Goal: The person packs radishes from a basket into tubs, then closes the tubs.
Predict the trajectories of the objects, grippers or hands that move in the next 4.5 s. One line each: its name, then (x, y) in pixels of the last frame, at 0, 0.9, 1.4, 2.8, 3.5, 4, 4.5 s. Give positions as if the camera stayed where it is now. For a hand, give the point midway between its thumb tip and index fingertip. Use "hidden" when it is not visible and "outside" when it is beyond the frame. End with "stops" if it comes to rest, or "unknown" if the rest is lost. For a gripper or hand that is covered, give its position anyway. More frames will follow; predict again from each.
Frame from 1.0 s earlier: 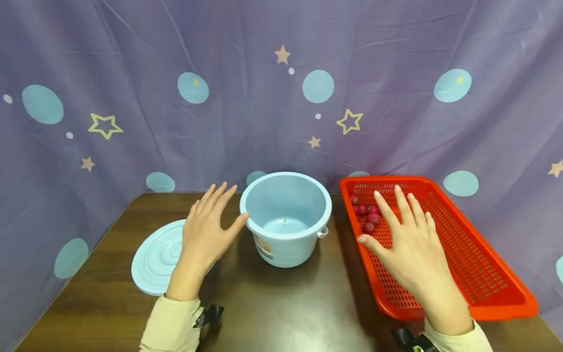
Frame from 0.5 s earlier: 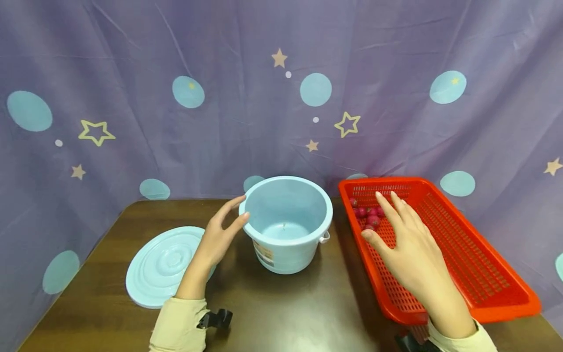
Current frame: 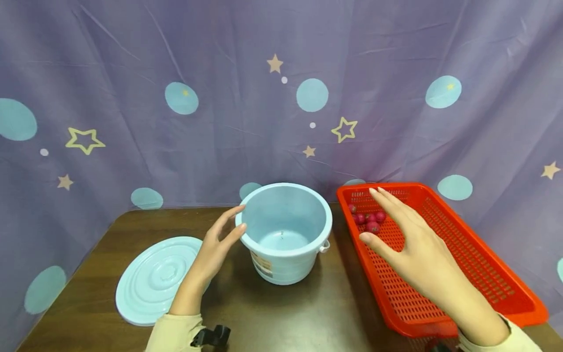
small red radish: (353, 208) (353, 208) (353, 208) (356, 190) (326, 203) (319, 214) hidden
right hand: (358, 213) (352, 191) (348, 199) (350, 189) (321, 204) (314, 216) (319, 209)

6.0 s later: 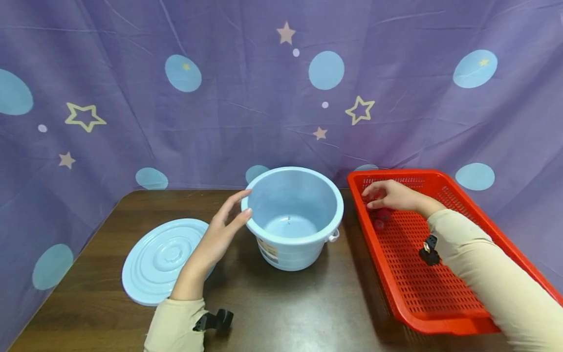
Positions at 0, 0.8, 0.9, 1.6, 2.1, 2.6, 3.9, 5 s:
small red radish: hidden (369, 201) (368, 201) (370, 200) (374, 185) (348, 191) (322, 195) hidden
right hand: (357, 201) (355, 208) (355, 208) (359, 203) (362, 189) (337, 194) (311, 199) (361, 190)

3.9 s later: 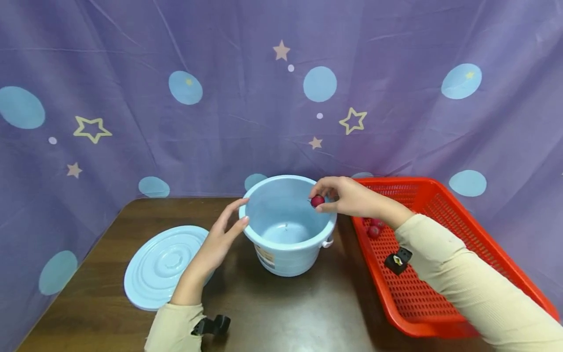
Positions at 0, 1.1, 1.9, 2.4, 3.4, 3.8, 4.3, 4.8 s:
small red radish: (373, 232) (373, 232) (373, 232) (373, 230) (378, 220) (378, 213) (371, 202) (342, 199)
right hand: (306, 205) (354, 196) (369, 225) (368, 232) (370, 222) (371, 215) (364, 203) (337, 201)

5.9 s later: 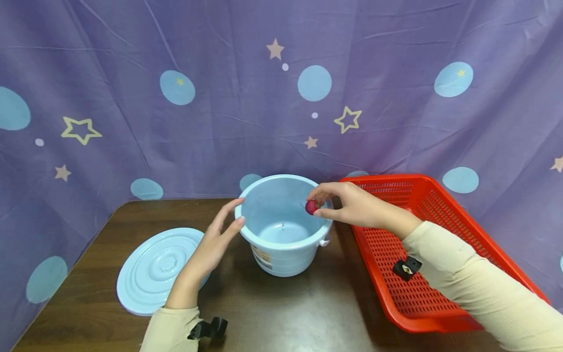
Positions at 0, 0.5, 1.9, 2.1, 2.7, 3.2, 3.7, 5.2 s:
small red radish: hidden hidden (365, 222) (365, 223) (366, 217) (364, 213) (364, 206) (305, 211)
right hand: (305, 209) (326, 193) (352, 230) (352, 229) (354, 224) (358, 214) (358, 208) (300, 212)

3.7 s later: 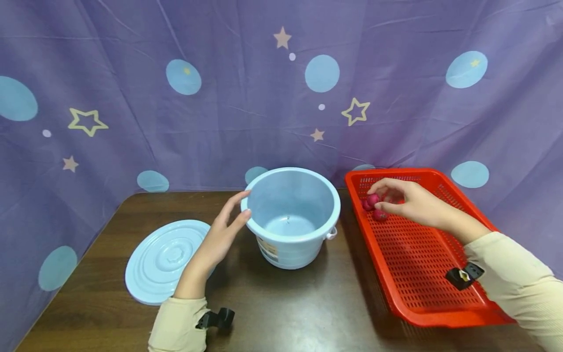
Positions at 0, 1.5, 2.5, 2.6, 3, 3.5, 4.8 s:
small red radish: (373, 199) (315, 203) (301, 226) stops
right hand: (365, 202) (307, 205) (330, 189) (338, 187) (362, 185) (368, 201) (372, 215)

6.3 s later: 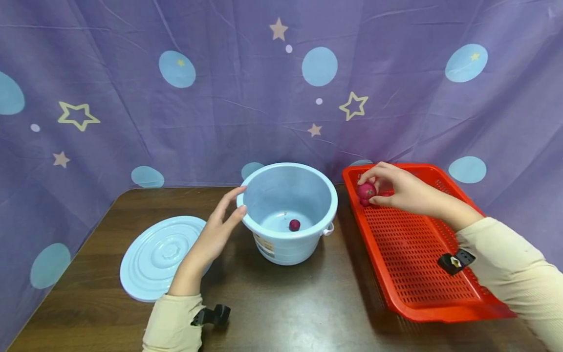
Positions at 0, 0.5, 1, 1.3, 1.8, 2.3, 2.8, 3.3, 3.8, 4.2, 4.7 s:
large red radish: (366, 192) (340, 191) (317, 198) (309, 205) (308, 205) (306, 215) (303, 225) stops
right hand: (358, 194) (333, 194) (310, 202) (302, 210) (300, 210) (303, 208) (329, 190) (362, 187) (373, 189) (378, 192) (378, 199)

